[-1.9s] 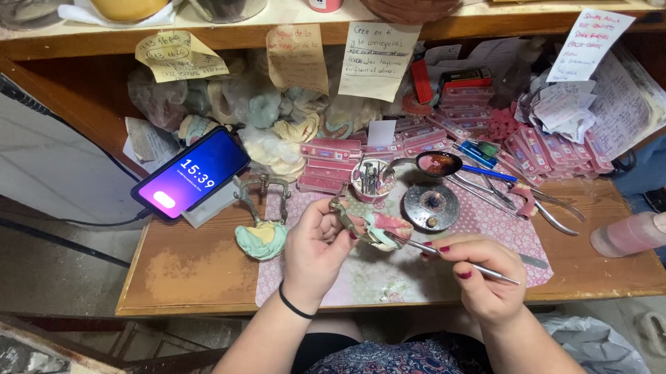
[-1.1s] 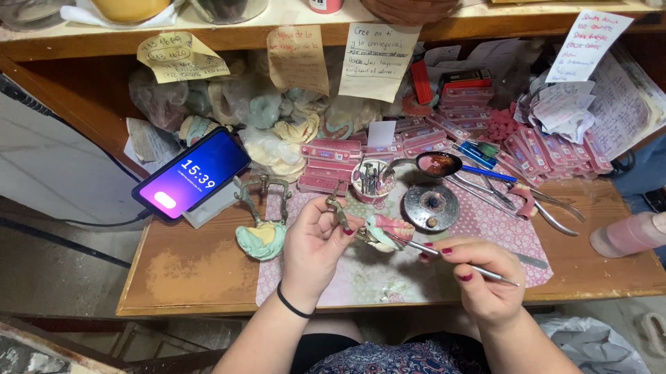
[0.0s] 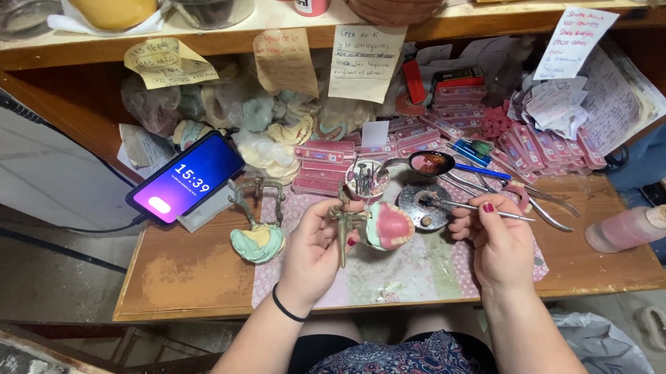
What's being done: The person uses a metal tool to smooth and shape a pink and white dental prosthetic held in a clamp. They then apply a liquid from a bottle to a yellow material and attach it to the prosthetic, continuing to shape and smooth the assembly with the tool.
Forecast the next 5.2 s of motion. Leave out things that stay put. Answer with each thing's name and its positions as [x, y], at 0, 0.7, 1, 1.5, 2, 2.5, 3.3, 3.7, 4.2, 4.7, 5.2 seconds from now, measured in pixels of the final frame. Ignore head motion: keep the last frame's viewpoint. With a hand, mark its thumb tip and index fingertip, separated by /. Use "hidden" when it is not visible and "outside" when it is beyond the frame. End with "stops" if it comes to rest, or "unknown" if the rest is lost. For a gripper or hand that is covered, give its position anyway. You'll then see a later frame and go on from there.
pink and white denture on plaster cast in metal clamp: [383, 225] [392, 230] [391, 231] [392, 231] [382, 223] [378, 218] [372, 220] [379, 221] [390, 217] stops
slim metal wax sculpting tool: [481, 209] [455, 244] [448, 246] [446, 253] [505, 189] [503, 193] [483, 211] [483, 212] [484, 213] [500, 181] [505, 182]
left hand: [358, 235]/[342, 204] [357, 246]/[353, 234] [358, 247]/[353, 234] [359, 246]/[355, 233] [355, 241]/[350, 226] [349, 234]/[347, 218] [355, 229]/[351, 208] [358, 238]/[362, 216] [361, 239]/[352, 238] [351, 242]/[353, 244] [342, 250]/[352, 240]
right hand: [487, 203]/[475, 203] [464, 251]/[453, 241] [455, 253]/[442, 244] [455, 256]/[440, 249] [505, 181]/[492, 179] [503, 189]/[494, 183] [492, 204]/[475, 203] [491, 204]/[475, 203] [491, 206]/[477, 205] [502, 174]/[491, 174] [511, 175]/[497, 175]

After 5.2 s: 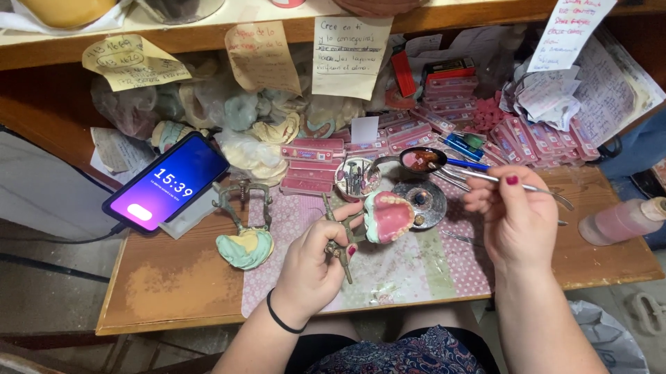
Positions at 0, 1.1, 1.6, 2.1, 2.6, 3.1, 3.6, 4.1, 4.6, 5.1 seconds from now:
slim metal wax sculpting tool: [499, 181] [459, 233] [485, 195] [489, 190] [455, 234] [455, 242] [472, 228] [488, 184] [448, 231] [460, 238]
left hand: [333, 256]/[342, 247] [328, 267]/[345, 255] [328, 259]/[343, 252] [329, 262]/[344, 251] [326, 265]/[346, 252] [328, 265]/[347, 253] [330, 264]/[348, 252] [329, 254]/[340, 241] [343, 245]/[339, 236] [350, 243]/[337, 231]
right hand: [505, 173]/[491, 173] [470, 235]/[458, 229] [499, 195]/[486, 190] [502, 185]/[487, 183] [460, 241]/[448, 232] [464, 249]/[451, 241] [486, 238]/[473, 226] [494, 177]/[483, 175] [463, 235]/[450, 228] [476, 241]/[462, 233]

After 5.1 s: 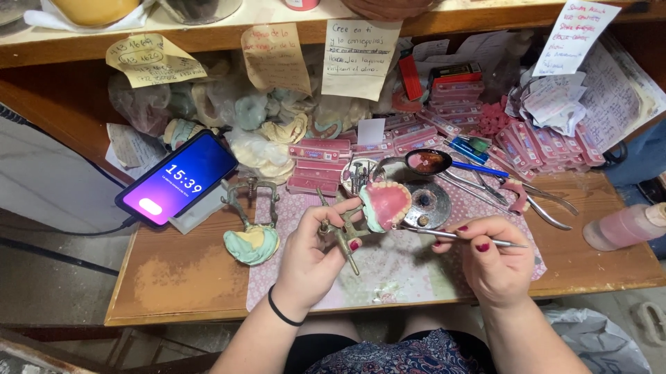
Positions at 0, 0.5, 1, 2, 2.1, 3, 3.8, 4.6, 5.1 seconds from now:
pink and white denture on plaster cast in metal clamp: [382, 207] [384, 212] [387, 213] [377, 219] [377, 220] [386, 232] [380, 230] [381, 234] [385, 234]
slim metal wax sculpting tool: [462, 238] [466, 230] [456, 235] [508, 181] [505, 174] [475, 234] [480, 229] [502, 186] [479, 229]
left hand: [354, 241]/[342, 229] [355, 243]/[337, 225] [361, 243]/[340, 221] [339, 240]/[329, 219] [340, 241]/[331, 219] [345, 244]/[346, 228] [337, 242]/[343, 228] [342, 249]/[359, 241] [347, 247]/[353, 246]
right hand: [478, 242]/[464, 234] [486, 230]/[471, 226] [475, 237]/[459, 233] [522, 177]/[508, 174] [517, 168]/[503, 168] [495, 235]/[477, 230] [504, 230]/[492, 227] [516, 180]/[497, 178] [500, 230]/[483, 224]

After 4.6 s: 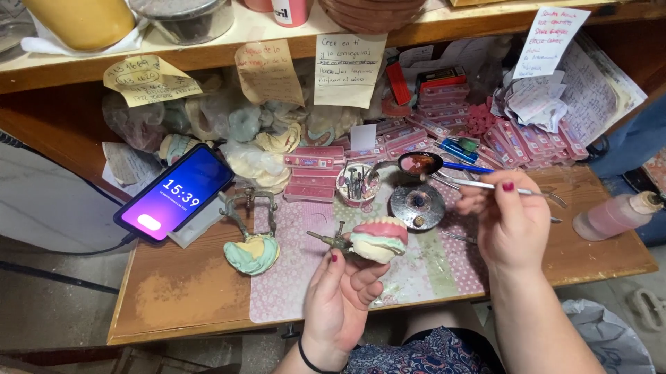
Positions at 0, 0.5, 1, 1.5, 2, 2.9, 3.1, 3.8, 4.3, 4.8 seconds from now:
pink and white denture on plaster cast in metal clamp: [376, 239] [379, 238] [385, 238] [385, 238] [381, 241] [388, 248] [383, 253] [385, 235] [382, 241] [382, 242]
slim metal wax sculpting tool: [489, 186] [469, 229] [454, 239] [456, 245] [446, 215] [429, 232] [426, 241] [481, 178] [484, 183] [475, 213]
left hand: [339, 255]/[355, 247] [343, 253]/[349, 252] [345, 252]/[352, 244] [347, 254]/[352, 244] [342, 254]/[350, 241] [379, 286]/[326, 254] [393, 285]/[354, 262] [388, 260]/[351, 270] [387, 262]/[350, 272] [384, 265]/[350, 272]
right hand: [502, 179]/[484, 178] [489, 228]/[472, 224] [468, 246]/[450, 237] [465, 248]/[447, 242] [448, 254]/[444, 232] [401, 276]/[434, 245] [396, 278]/[426, 249] [491, 172]/[470, 162] [487, 173]/[472, 174] [499, 207]/[482, 210]

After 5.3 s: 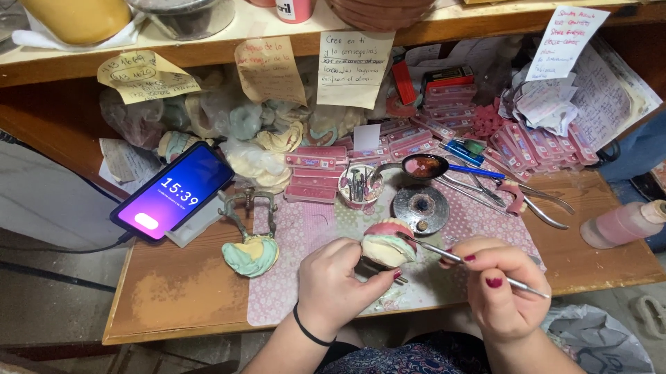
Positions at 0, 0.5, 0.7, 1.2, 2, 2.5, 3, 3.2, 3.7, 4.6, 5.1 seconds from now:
pink and white denture on plaster cast in metal clamp: [388, 245] [387, 246] [386, 246] [387, 246] [387, 247] [386, 247] [385, 244] [383, 244] [381, 242] [369, 234] [352, 231]
slim metal wax sculpting tool: [473, 266] [471, 270] [480, 267] [460, 263] [460, 248] [465, 254] [465, 257] [471, 261] [468, 256] [497, 195] [499, 202]
left hand: [390, 268]/[356, 272] [391, 269]/[353, 275] [392, 270]/[354, 275] [391, 272]/[354, 277] [392, 273]/[355, 277] [390, 272]/[347, 279] [390, 272]/[350, 278] [390, 272]/[349, 279] [389, 271]/[347, 279] [376, 264]/[348, 270] [367, 257]/[364, 227]
right hand: [490, 275]/[472, 265] [489, 281]/[469, 270] [501, 281]/[479, 267] [478, 275]/[458, 262] [481, 255]/[462, 245] [488, 260]/[468, 253] [484, 266]/[466, 257] [490, 270]/[474, 261] [485, 263]/[469, 255] [500, 192]/[491, 188] [507, 240]/[497, 193]

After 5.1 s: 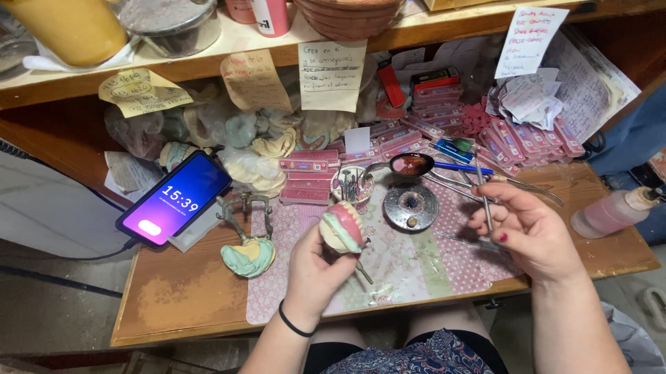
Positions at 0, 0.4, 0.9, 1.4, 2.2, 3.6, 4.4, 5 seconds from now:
pink and white denture on plaster cast in metal clamp: [342, 231] [326, 230] [327, 232] [331, 234] [331, 233] [332, 234] [329, 231] [324, 230]
slim metal wax sculpting tool: [484, 197] [459, 212] hidden hidden hidden hidden hidden [469, 213]
left hand: [357, 256]/[354, 227] [347, 243]/[341, 216] [343, 249]/[343, 235] [346, 248]/[346, 234] [345, 248]/[346, 234] [350, 245]/[347, 231] [344, 247]/[344, 224] [340, 243]/[342, 225]
right hand: [492, 234]/[482, 189] [478, 219]/[471, 212] [427, 225]/[424, 214] [430, 228]/[438, 228] [435, 225]/[436, 220] [424, 230]/[421, 226] [445, 197]/[467, 199] [436, 143]/[422, 132]

